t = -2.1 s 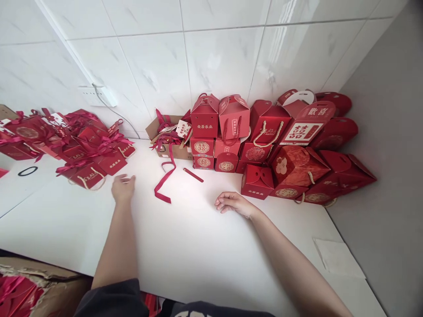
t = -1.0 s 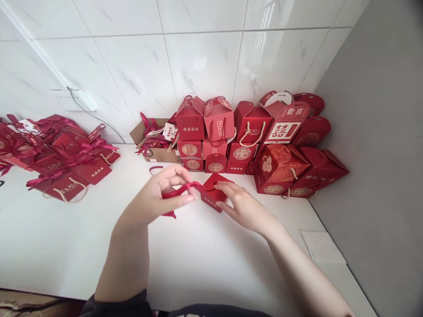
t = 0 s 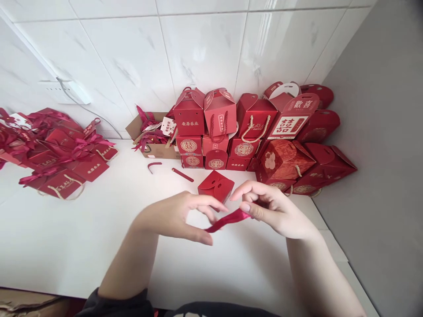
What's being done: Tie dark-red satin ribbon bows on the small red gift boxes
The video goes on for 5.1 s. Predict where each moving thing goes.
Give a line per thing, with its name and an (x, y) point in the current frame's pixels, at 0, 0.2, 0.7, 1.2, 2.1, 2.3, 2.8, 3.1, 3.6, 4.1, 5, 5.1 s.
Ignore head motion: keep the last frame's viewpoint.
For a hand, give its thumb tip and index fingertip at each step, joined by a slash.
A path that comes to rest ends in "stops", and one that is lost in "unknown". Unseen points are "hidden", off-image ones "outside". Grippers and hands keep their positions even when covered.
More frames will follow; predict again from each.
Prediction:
dark-red satin ribbon: (228, 219) (229, 230) (240, 219) (223, 230) (211, 188) (220, 189) (219, 208) (213, 193) (216, 196) (222, 208) (209, 182) (207, 188)
left hand: (214, 245)/(228, 217) (241, 218)/(245, 225) (237, 241)/(249, 243) (223, 260)/(225, 268) (216, 191)/(221, 170) (217, 198)/(224, 187) (221, 223)/(226, 225) (216, 206)/(229, 191) (211, 198)/(219, 205) (223, 219)/(209, 230) (216, 207)/(222, 170) (218, 209)/(224, 172)
right hand: (241, 204)/(234, 202) (234, 205)/(226, 201) (245, 193)/(243, 183) (232, 187)/(226, 191) (221, 217)/(218, 227) (235, 223)/(222, 230) (235, 194)/(223, 194) (223, 211)/(220, 218) (219, 231)/(215, 244) (236, 205)/(218, 206) unknown

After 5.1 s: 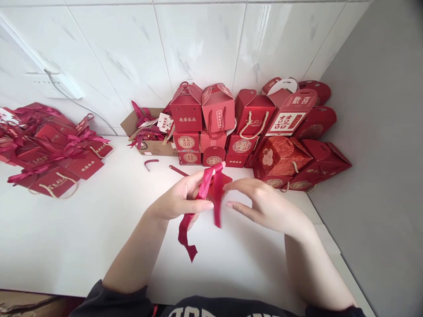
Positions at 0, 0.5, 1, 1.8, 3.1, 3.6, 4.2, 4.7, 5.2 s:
dark-red satin ribbon: (205, 185) (217, 190) (206, 197) (201, 180) (239, 201) stops
left hand: (216, 206)/(222, 169) (220, 197)/(219, 200) (201, 205)/(209, 211) (185, 176)/(189, 205) (214, 186)/(216, 189) (214, 186)/(217, 189) (217, 188)/(218, 188) (218, 187)/(221, 184) (216, 186)/(222, 181)
right hand: (230, 203)/(228, 196) (232, 186)/(219, 175) (224, 187)/(214, 191) (259, 193)/(254, 185) (237, 184)/(238, 201) (241, 191)/(246, 205) (244, 189)/(251, 206) (236, 188)/(251, 202) (236, 189)/(253, 199)

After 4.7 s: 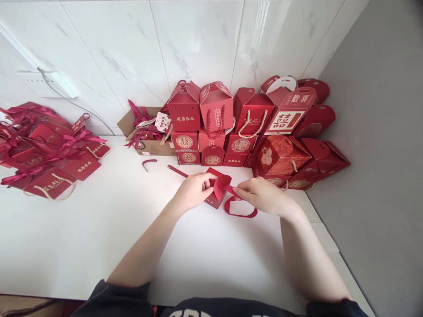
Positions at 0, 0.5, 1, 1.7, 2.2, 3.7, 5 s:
dark-red satin ribbon: (239, 203) (238, 203) (236, 203) (238, 200) (226, 194) (229, 202) (230, 203)
left hand: (216, 187)/(219, 184) (215, 186)/(221, 181) (216, 185)/(222, 183) (218, 183)/(223, 182) (200, 171)/(203, 175) (198, 181)/(208, 174) (206, 177)/(205, 181)
right hand: (234, 188)/(250, 202) (235, 189)/(252, 199) (232, 192)/(242, 208) (238, 189)/(249, 205) (225, 176)/(223, 180) (219, 179)/(217, 189) (220, 180)/(222, 191)

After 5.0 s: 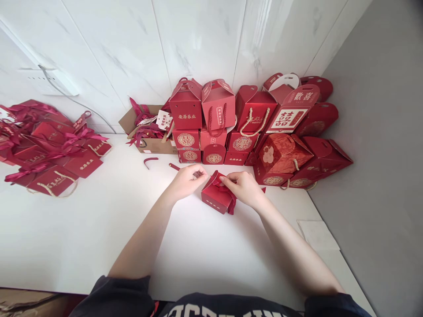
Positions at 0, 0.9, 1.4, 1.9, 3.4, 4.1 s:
dark-red satin ribbon: (231, 201) (231, 201) (231, 201) (231, 201) (224, 188) (204, 184)
small red gift box: (217, 194) (217, 194) (217, 194) (217, 195) (214, 192) (202, 194)
left hand: (208, 175)/(206, 179) (212, 172)/(212, 178) (213, 174)/(212, 178) (217, 178)/(216, 181) (206, 174)/(199, 185) (165, 165)/(163, 175)
right hand: (221, 177)/(224, 189) (221, 179)/(223, 190) (221, 178)/(222, 190) (221, 178)/(225, 191) (228, 188)/(231, 188) (249, 173)/(245, 169)

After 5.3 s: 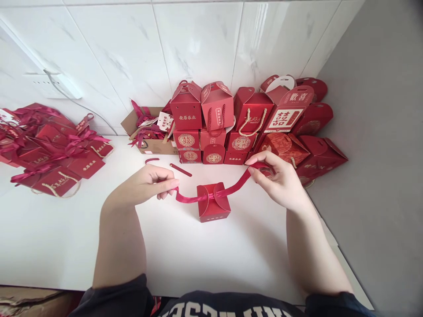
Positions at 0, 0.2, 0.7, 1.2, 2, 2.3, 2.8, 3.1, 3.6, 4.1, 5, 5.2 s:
dark-red satin ribbon: (213, 195) (214, 194) (231, 182) (222, 174) (227, 176) (231, 175) (231, 176) (232, 177) (228, 174) (232, 175) stops
small red gift box: (213, 203) (213, 203) (213, 203) (213, 203) (213, 203) (213, 203) (213, 203) (213, 203) (213, 203) (221, 212) stops
left hand: (178, 182)/(167, 196) (175, 174)/(169, 190) (174, 189)/(194, 177) (217, 149)/(210, 139) (239, 144)/(224, 144) (237, 131)/(231, 136) (243, 124)/(237, 139) (243, 141)/(240, 135) (236, 153)/(235, 154) (224, 215)/(230, 193) (227, 214)/(230, 207) (228, 212)/(228, 210)
right hand: (251, 169)/(249, 165) (260, 164)/(262, 163) (257, 151)/(271, 135) (239, 152)/(250, 123) (248, 139)/(244, 142) (245, 136)/(248, 144) (244, 141)/(249, 143) (246, 139)/(256, 137) (240, 138)/(241, 143) (244, 147)/(248, 155) (245, 143)/(251, 154) (246, 143)/(251, 153)

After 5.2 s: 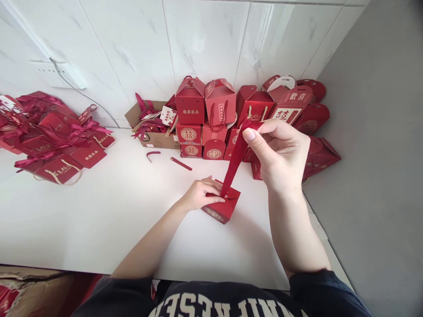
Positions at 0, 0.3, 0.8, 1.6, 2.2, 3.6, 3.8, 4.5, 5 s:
dark-red satin ribbon: (235, 160) (233, 163) (214, 187) (222, 188) (223, 192) (218, 199) (194, 207) (207, 198) (202, 198)
small red gift box: (221, 203) (219, 207) (214, 206) (217, 204) (217, 204) (218, 203) (214, 210) (217, 204) (213, 203)
left hand: (226, 202)/(226, 200) (223, 203)/(223, 204) (218, 205)/(218, 205) (220, 204)/(217, 206) (221, 203)/(218, 206) (219, 207)/(212, 209) (219, 204)/(214, 205) (215, 204)/(212, 203) (215, 200)/(217, 200)
right hand: (247, 131)/(251, 141) (248, 130)/(253, 142) (225, 169)/(223, 179) (229, 189)/(227, 193) (233, 187)/(240, 180) (181, 236)/(180, 239) (207, 204)/(206, 205) (220, 193)/(225, 195) (225, 210)/(225, 217)

